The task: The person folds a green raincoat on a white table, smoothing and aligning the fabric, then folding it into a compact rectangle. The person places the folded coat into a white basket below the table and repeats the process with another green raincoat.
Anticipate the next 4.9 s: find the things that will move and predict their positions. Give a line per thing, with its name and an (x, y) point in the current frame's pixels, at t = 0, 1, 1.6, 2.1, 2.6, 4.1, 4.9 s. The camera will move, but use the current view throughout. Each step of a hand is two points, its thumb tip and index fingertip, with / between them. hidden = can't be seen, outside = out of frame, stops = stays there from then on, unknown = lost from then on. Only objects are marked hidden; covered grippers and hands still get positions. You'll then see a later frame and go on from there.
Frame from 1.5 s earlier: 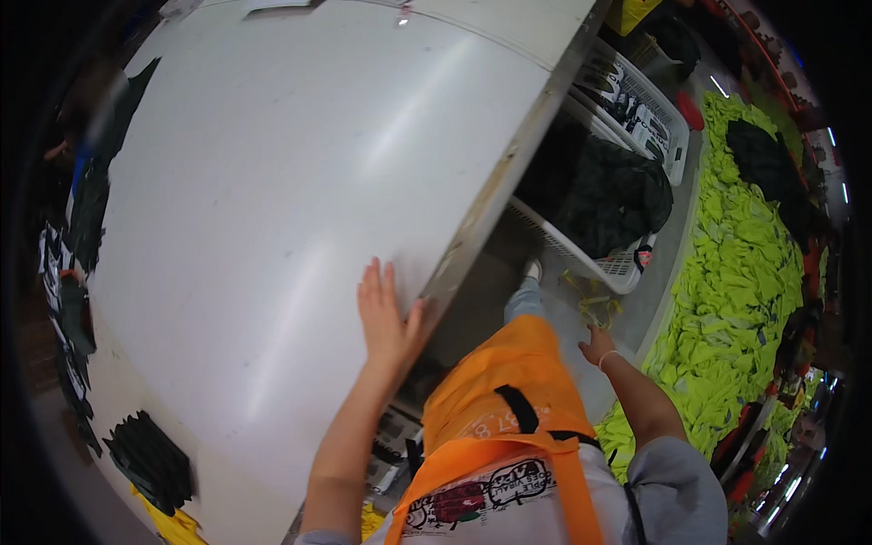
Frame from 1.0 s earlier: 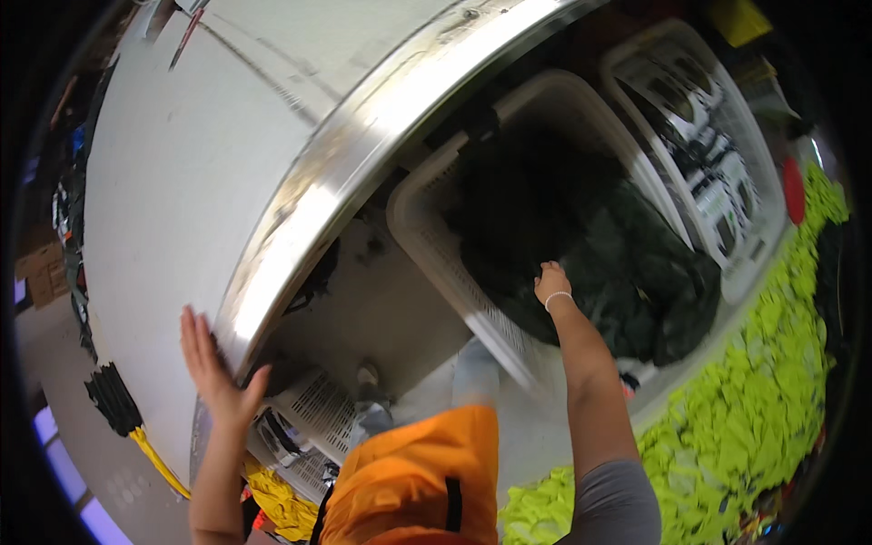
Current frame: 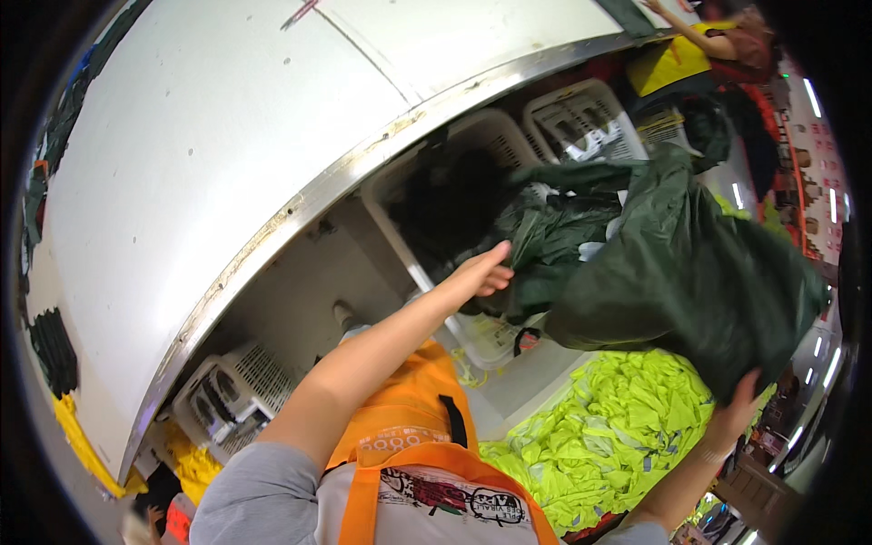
dark green raincoat: (668, 266) (164, 388) (142, 443) (320, 481) (164, 543) (148, 241) (123, 255)
left hand: (501, 242)/(503, 256) (54, 391)/(46, 400) (98, 499)/(93, 507) (215, 542)/outside unknown
right hand: (756, 356)/(742, 372) (340, 382)/(333, 361) (290, 314)/(237, 308) unknown

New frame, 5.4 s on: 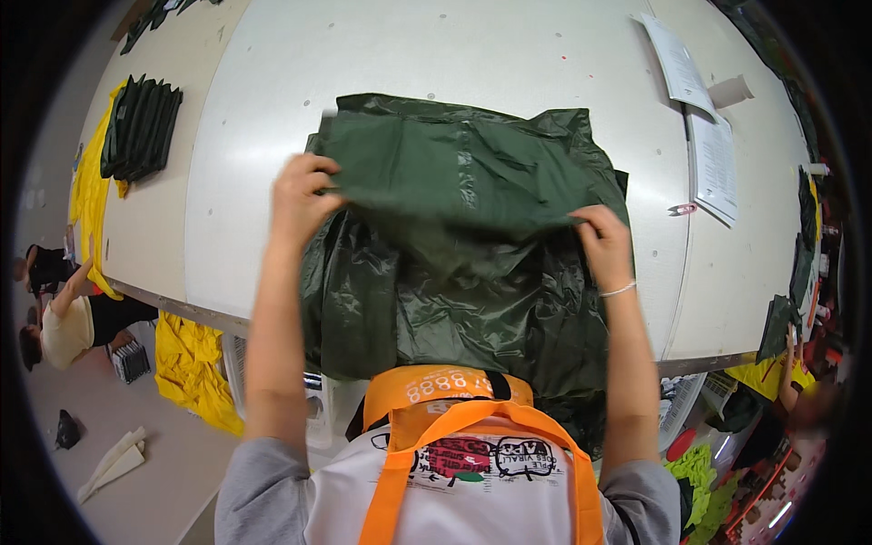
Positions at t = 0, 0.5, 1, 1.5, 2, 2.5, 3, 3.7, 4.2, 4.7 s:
dark green raincoat: (466, 243) (449, 238) (447, 237) (441, 240) (444, 237) (473, 240) (445, 224) (402, 212) (393, 207) (386, 205)
pink thread snips: (683, 208) (683, 208) (683, 208) (683, 208) (683, 208) (683, 208) (693, 183) (396, 112) (379, 82) (379, 126)
left hand: (343, 184)/(335, 181) (469, 279)/(471, 256) (467, 267)/(459, 242) (453, 289)/(458, 286) (357, 177)/(338, 172) (343, 137)/(345, 140) (340, 131)/(345, 136) (349, 132)/(360, 129) stops
right hand: (580, 223)/(576, 215) (573, 184)/(583, 198) (576, 174)/(588, 187) (600, 172)/(610, 181) (426, 309)/(419, 267) (674, 216)/(673, 199) (689, 190)/(689, 189) (380, 122)/(385, 119) (371, 90)/(384, 86) (371, 131)/(379, 121)

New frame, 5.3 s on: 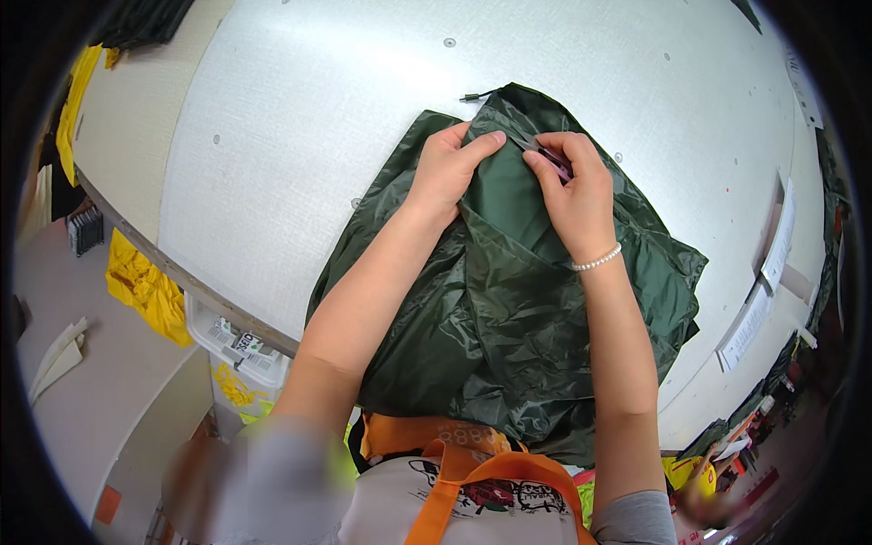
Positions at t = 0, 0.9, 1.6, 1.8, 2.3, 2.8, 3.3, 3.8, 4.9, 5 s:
dark green raincoat: (507, 279) (512, 283) (540, 306) (536, 317) (543, 313) (548, 303) (550, 299) (565, 312) (539, 302) (554, 322)
pink thread snips: (545, 154) (573, 103) (621, 178) (631, 198) (651, 243) (600, 168) (600, 171) (683, 238) (683, 376) (683, 376)
left hand: (499, 134)/(507, 135) (502, 138)/(510, 136) (480, 109)/(489, 118) (459, 133)/(426, 94) (558, 133)/(546, 127) (574, 125)/(565, 121) (583, 117)/(573, 114) (355, 91)/(353, 81) (523, 263)/(511, 219) (490, 239)/(464, 199)
right hand: (530, 154)/(545, 145) (542, 115)/(542, 121) (515, 510)/(531, 501) (598, 466)/(614, 466) (632, 229)/(640, 222) (578, 161)/(585, 159) (578, 161)/(582, 159) (667, 236)/(671, 231) (658, 325)/(653, 336) (663, 328)/(659, 333)

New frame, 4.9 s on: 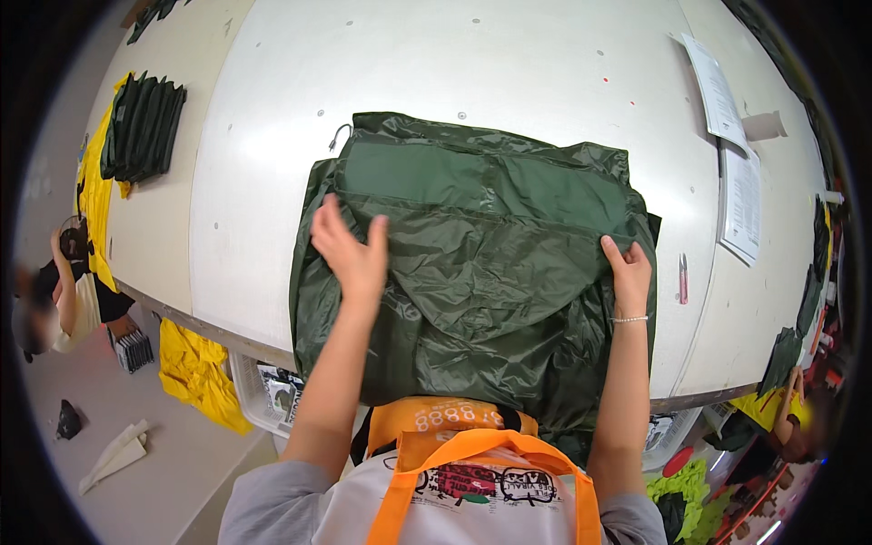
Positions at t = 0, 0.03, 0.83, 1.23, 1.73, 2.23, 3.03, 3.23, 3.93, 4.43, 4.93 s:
dark green raincoat: (477, 266) (473, 267) (475, 274) (475, 273) (471, 268) (465, 267) (473, 279) (475, 287) (467, 284) (473, 285) (473, 281)
left hand: (412, 226)/(383, 198) (383, 221)/(356, 203) (472, 248)/(497, 218) (476, 252)/(497, 219) (488, 257)/(505, 215) (497, 259)/(503, 217) (494, 254)/(504, 215) (486, 218)/(492, 212) (467, 248)/(464, 244) (471, 250)/(476, 238) (475, 236)/(480, 218)
right hand: (608, 233)/(614, 248) (610, 231)/(614, 240) (534, 262)/(526, 240) (523, 172)/(522, 161) (524, 186)/(527, 182) (490, 175)/(488, 166) (505, 328)/(505, 275) (504, 269)/(515, 265) (493, 260)/(502, 250) (488, 250)/(495, 244) (492, 232)/(497, 221)

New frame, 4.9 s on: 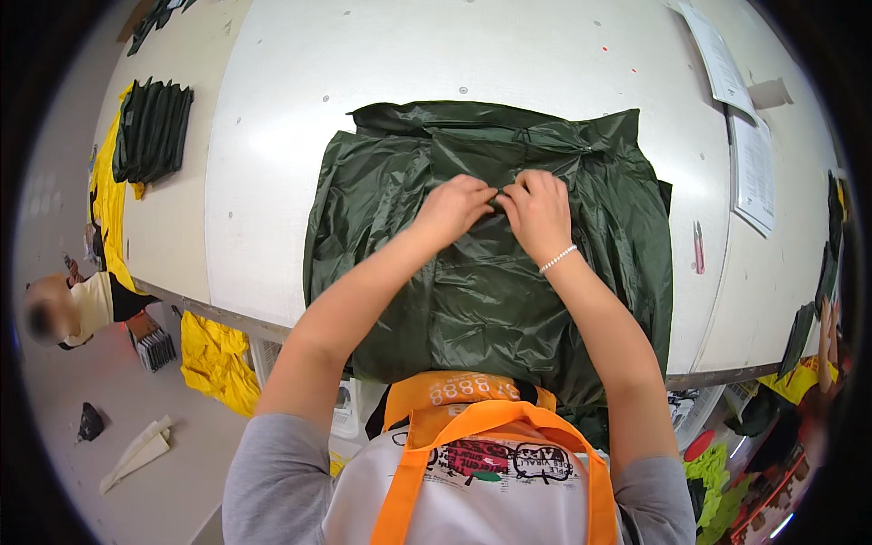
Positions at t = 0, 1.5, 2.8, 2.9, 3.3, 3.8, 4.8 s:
dark green raincoat: (488, 252) (491, 246) (487, 234) (485, 232) (456, 243) (478, 240) (491, 246)
left hand: (488, 207)/(493, 190) (497, 121)/(493, 107) (432, 88)/(431, 88) (434, 88)/(434, 88) (223, 110)/(177, 127) (161, 220)/(146, 220) (569, 166)/(555, 131)
right hand: (505, 203)/(509, 192) (516, 166)/(517, 142) (512, 128)/(520, 128) (514, 129)/(522, 127) (524, 132)/(533, 127) (518, 130)/(528, 127) (574, 136)/(574, 132)

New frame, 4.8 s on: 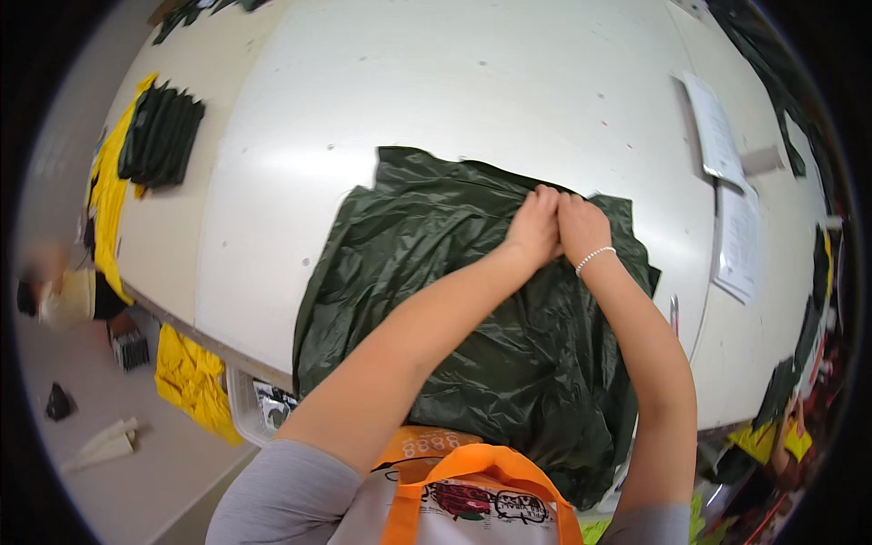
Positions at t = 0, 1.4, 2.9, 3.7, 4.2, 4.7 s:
dark green raincoat: (477, 313) (485, 316) (494, 316) (476, 303) (471, 353) (455, 461)
pink thread snips: (674, 315) (674, 315) (651, 263) (475, 195) (510, 209) (497, 455)
left hand: (558, 241)/(549, 206) (583, 208)/(573, 217) (493, 195)/(492, 191) (439, 314)/(430, 314) (392, 267)/(378, 245) (430, 388)/(443, 372)
right hand: (566, 213)/(567, 210) (589, 218)/(598, 205) (644, 263)/(648, 256) (462, 194)/(479, 160) (479, 207)/(489, 223) (467, 403)/(473, 402)

